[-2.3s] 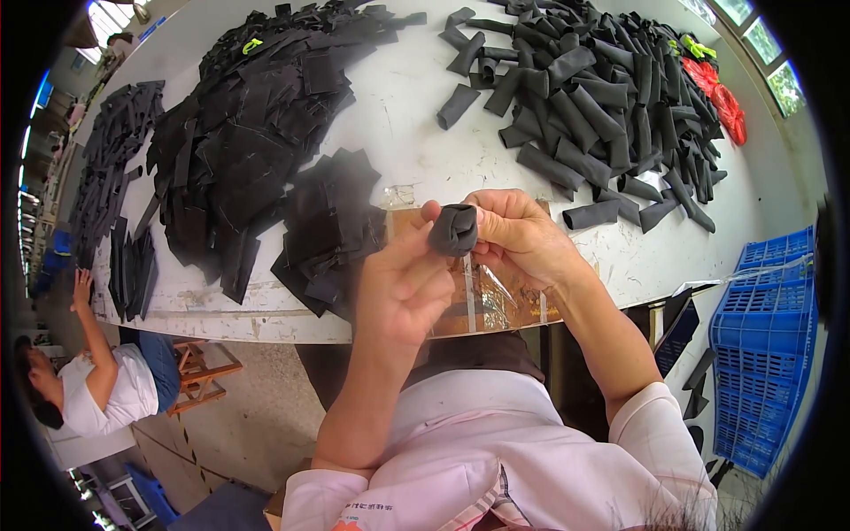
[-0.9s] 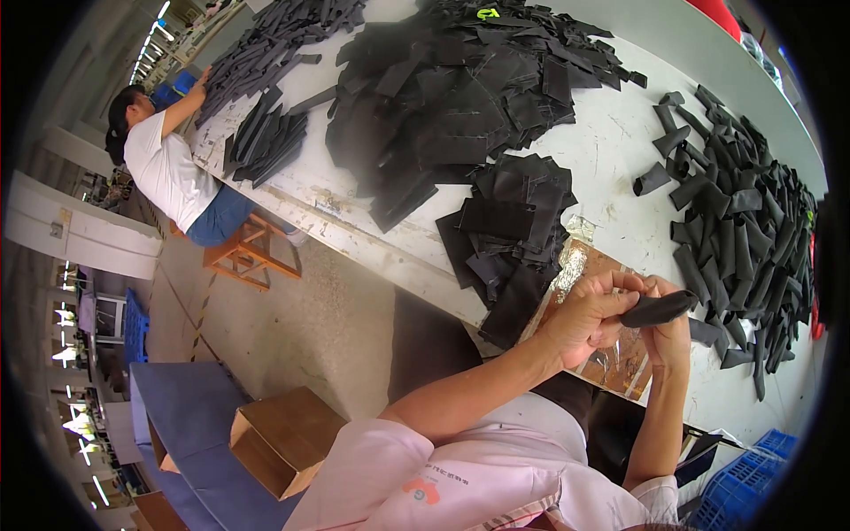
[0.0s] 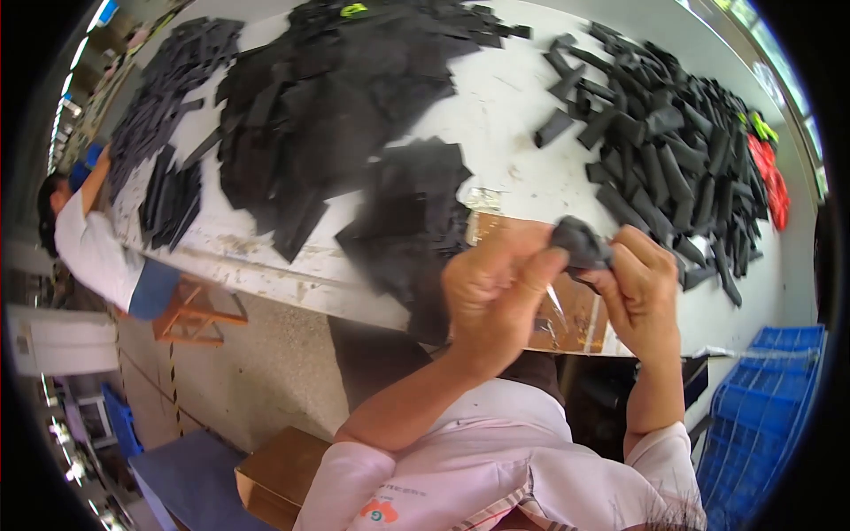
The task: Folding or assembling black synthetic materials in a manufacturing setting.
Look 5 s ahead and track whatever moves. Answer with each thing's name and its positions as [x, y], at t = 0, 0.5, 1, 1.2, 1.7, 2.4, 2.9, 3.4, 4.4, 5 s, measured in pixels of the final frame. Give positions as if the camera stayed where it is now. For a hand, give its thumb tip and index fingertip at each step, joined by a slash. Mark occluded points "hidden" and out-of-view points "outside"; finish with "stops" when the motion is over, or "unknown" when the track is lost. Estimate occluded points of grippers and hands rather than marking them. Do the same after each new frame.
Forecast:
black fabric sleeve: [579, 246] [595, 262] [583, 267] [569, 263] [551, 263] hidden hidden hidden hidden hidden
black fabric sleeve: hidden hidden hidden hidden hidden hidden [478, 322] [482, 327] [454, 322] [473, 286]
left hand: [562, 262]/[562, 252] [612, 268]/[603, 259] [600, 272]/[602, 242] [565, 246]/[580, 227] [570, 249]/[576, 232] [421, 298]/[403, 289] [443, 333]/[442, 322] [434, 339]/[448, 340] [484, 346]/[480, 337] [470, 312]/[463, 302]
right hand: [574, 276]/[597, 265] [569, 278]/[577, 269] [554, 287]/[562, 269] [557, 288]/[575, 269] [534, 295]/[560, 288] [648, 249]/[605, 264] [465, 351]/[471, 328] [507, 338]/[502, 321] [486, 353]/[494, 325] [499, 313]/[493, 304]

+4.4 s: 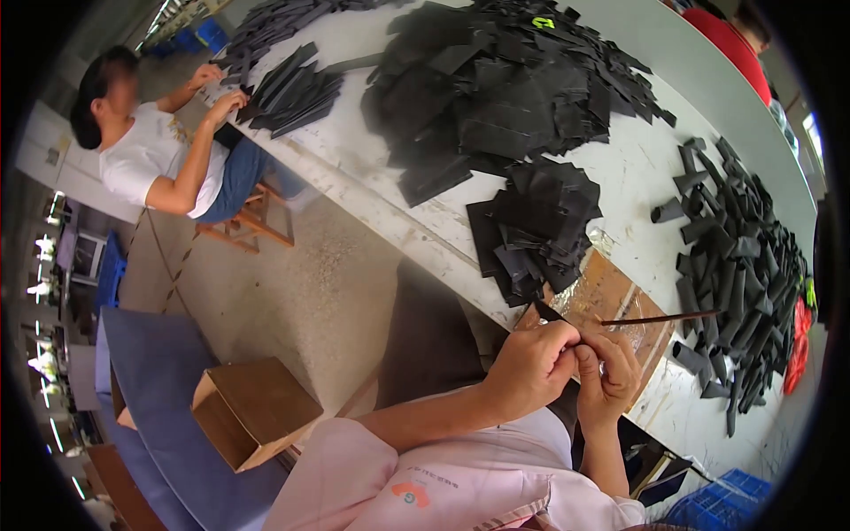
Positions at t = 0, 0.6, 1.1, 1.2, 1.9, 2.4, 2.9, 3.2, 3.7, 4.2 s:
black fabric sleeve: [552, 319] [569, 297] [568, 301] [569, 291] [567, 310] [588, 312] [593, 316] [578, 303] [580, 322] [567, 444]
left hand: [567, 350]/[570, 340] [559, 318]/[559, 306] [587, 335]/[583, 319] [587, 331]/[580, 321] [569, 337]/[567, 331] [562, 337]/[567, 326] [564, 334]/[565, 318] [562, 325]/[560, 313] [557, 323]/[565, 306] [571, 412]/[596, 387]
right hand: [570, 356]/[584, 334] [576, 331]/[578, 320] [595, 332]/[598, 319] [593, 333]/[598, 320] [578, 339]/[581, 334] [579, 342]/[585, 338] [574, 345]/[592, 329] [579, 336]/[588, 329] [590, 335]/[584, 345] [602, 400]/[587, 406]

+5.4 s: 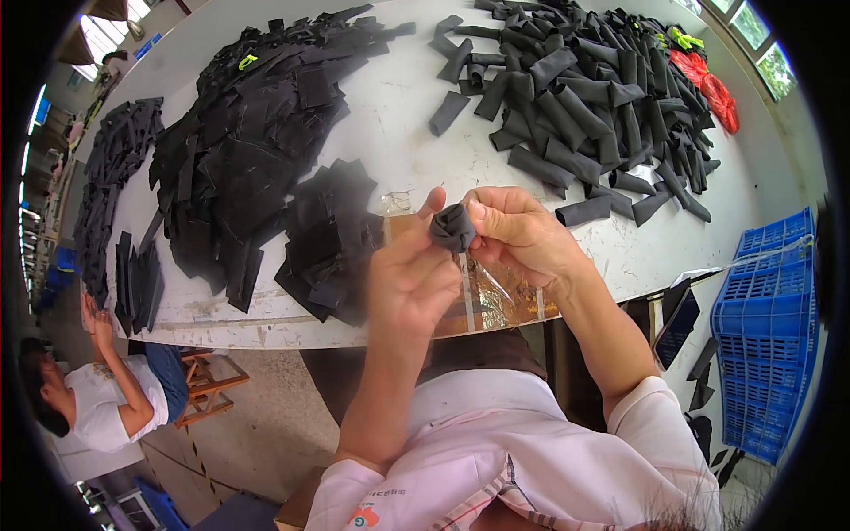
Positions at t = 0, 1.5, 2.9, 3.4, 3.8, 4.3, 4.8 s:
black fabric sleeve: [452, 228] [444, 237] [439, 240] [600, 32] hidden hidden hidden
left hand: [416, 216]/[431, 184] [424, 249]/[426, 231] [379, 227]/[393, 224] [396, 285]/[399, 279] [279, 274]/[278, 270] [266, 281]/[233, 275] [243, 270]/[240, 262]
right hand: [465, 197]/[466, 228] [457, 269]/[460, 240] [450, 270]/[473, 253] [584, 65]/[548, 84] [553, 210]/[546, 215] [538, 219]/[538, 224] [540, 219]/[542, 224]

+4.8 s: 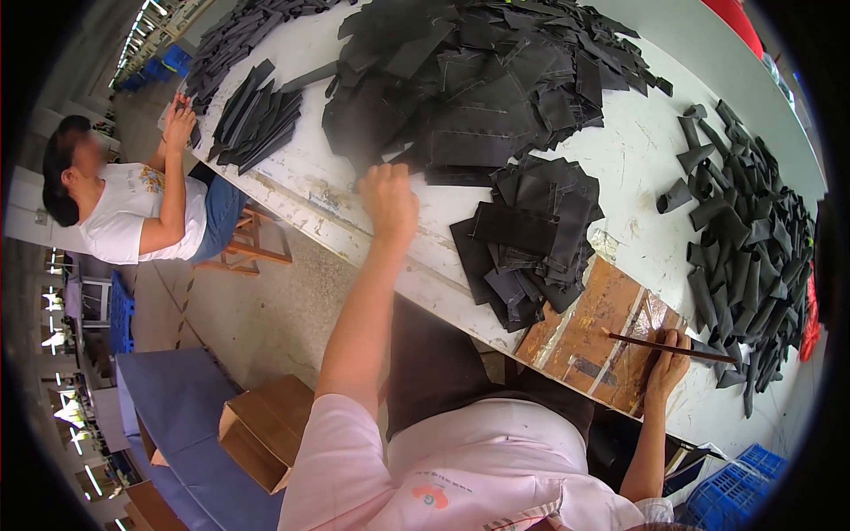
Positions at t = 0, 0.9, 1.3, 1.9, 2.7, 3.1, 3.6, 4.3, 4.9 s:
black fabric sleeve: hidden hidden hidden [548, 316] [585, 374] [589, 371] [583, 371] [569, 352] [559, 355]
stack of flat black fabric pieces: [458, 146] [473, 161] [481, 170] [472, 170] stops
left hand: [402, 184]/[405, 175] [439, 224]/[444, 205] [508, 261]/[522, 250] [533, 309]/[536, 287] [545, 357]/[554, 346] [542, 357]/[541, 344] [551, 382]/[557, 375] [554, 389]/[555, 378] [546, 385]/[554, 350]
right hand: [674, 334]/[669, 336] [669, 336]/[668, 336] [667, 333]/[666, 334] [655, 370]/[655, 367] [582, 389]/[578, 376] [582, 377]/[591, 370] [584, 393]/[594, 377] [558, 402]/[576, 383] [567, 378]/[569, 372]

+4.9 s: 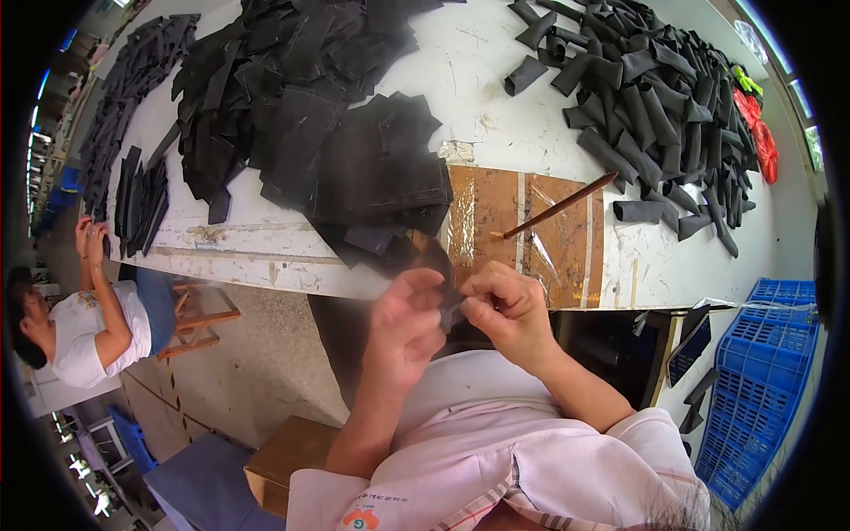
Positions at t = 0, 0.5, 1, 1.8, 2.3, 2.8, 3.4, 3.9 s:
black fabric sleeve: [442, 281] [467, 292] [499, 364] [576, 211] [554, 207] [545, 198] [560, 200] [531, 197]
left hand: [436, 318]/[432, 279] [445, 311]/[436, 281] [483, 366]/[503, 296] [522, 196]/[550, 182] [532, 191]/[535, 162] [557, 214]/[559, 183] [572, 193]/[574, 160] [516, 163]/[516, 158]
right hand: [470, 301]/[467, 295] [480, 298]/[483, 314] [524, 316]/[521, 329] [571, 170]/[557, 199] [562, 181]/[550, 200] [542, 229]/[556, 214] [542, 226]/[543, 203] [536, 236]/[558, 227]

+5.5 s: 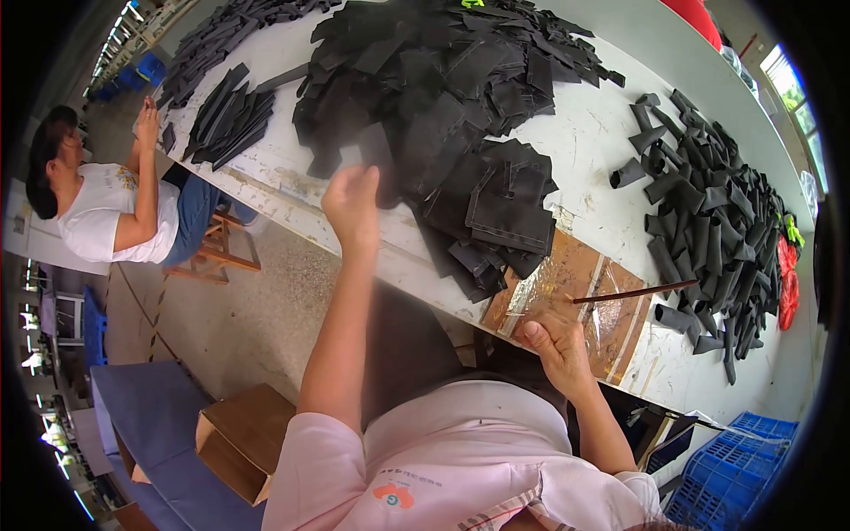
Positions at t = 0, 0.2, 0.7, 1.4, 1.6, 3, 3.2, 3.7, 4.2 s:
black fabric sleeve: [377, 162] [416, 214] [501, 345] [496, 357] [499, 362] [510, 350] [510, 358] stops
left hand: [373, 173]/[363, 170] [408, 235]/[403, 225] [463, 307]/[478, 305] [482, 332]/[481, 333] [485, 344]/[485, 342] [484, 341]/[489, 342] [489, 352]/[492, 352] [480, 356]/[488, 352] [478, 360]/[485, 355]
right hand: [526, 326]/[525, 334] [514, 307]/[520, 295] [504, 336]/[511, 332] [497, 353]/[506, 346] [502, 356]/[510, 351] [536, 333]/[534, 336] [528, 346]/[532, 346] stops

